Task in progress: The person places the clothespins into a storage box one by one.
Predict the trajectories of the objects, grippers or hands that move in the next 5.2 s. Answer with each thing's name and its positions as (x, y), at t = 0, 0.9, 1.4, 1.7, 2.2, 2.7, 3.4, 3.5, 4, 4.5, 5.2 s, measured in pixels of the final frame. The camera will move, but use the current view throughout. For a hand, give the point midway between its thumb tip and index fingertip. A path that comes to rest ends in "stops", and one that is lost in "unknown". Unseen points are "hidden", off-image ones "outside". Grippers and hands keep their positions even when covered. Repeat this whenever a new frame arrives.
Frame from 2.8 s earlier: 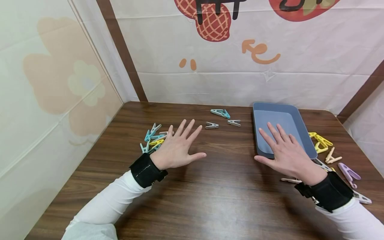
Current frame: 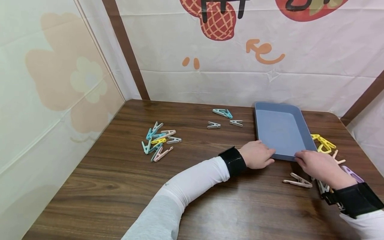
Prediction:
blue plastic tray: (283, 131) (275, 133) (269, 136) (265, 140) (261, 146) (258, 150) (248, 153) (246, 153) (242, 154) (240, 154) (236, 153)
left hand: (265, 157) (259, 157) (247, 156) (239, 157) (228, 160) (217, 158) (197, 149) (196, 147) (192, 142) stops
right hand: (288, 161) (274, 162) (263, 161) (269, 149) (277, 129) (279, 133) (274, 150) (273, 152) (272, 159) (271, 159) (267, 159)

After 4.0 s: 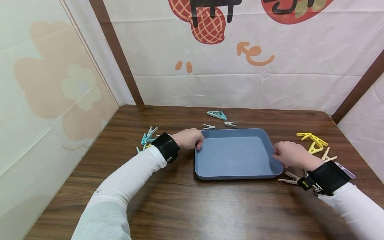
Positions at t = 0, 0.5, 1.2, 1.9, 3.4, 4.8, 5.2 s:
yellow clothespin: (304, 135) (304, 135) (304, 135) (304, 135) hidden hidden (281, 128)
right hand: (267, 158) (265, 158) (261, 159) (261, 159) (282, 133) (290, 134) (272, 126)

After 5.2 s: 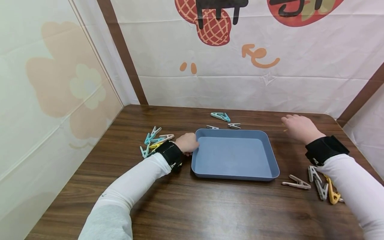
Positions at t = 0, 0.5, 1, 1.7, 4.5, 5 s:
yellow clothespin: (286, 130) (269, 137) (252, 144) (251, 142) stops
right hand: (276, 128) (244, 136) (242, 144) (243, 142) unknown

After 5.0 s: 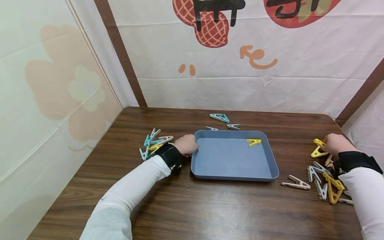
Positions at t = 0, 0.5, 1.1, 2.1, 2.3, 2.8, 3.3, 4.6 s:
yellow clothespin: hidden hidden (302, 123) (258, 140) (256, 144) stops

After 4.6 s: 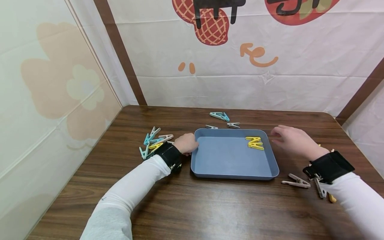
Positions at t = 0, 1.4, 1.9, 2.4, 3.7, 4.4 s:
pale yellow clothespin: hidden hidden hidden (315, 147) (265, 138) (256, 152)

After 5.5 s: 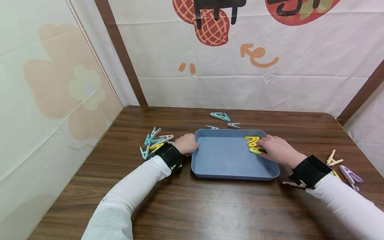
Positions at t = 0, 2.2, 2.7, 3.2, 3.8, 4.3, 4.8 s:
cream clothespin: (333, 159) hidden hidden hidden (303, 136) (280, 137) (260, 148)

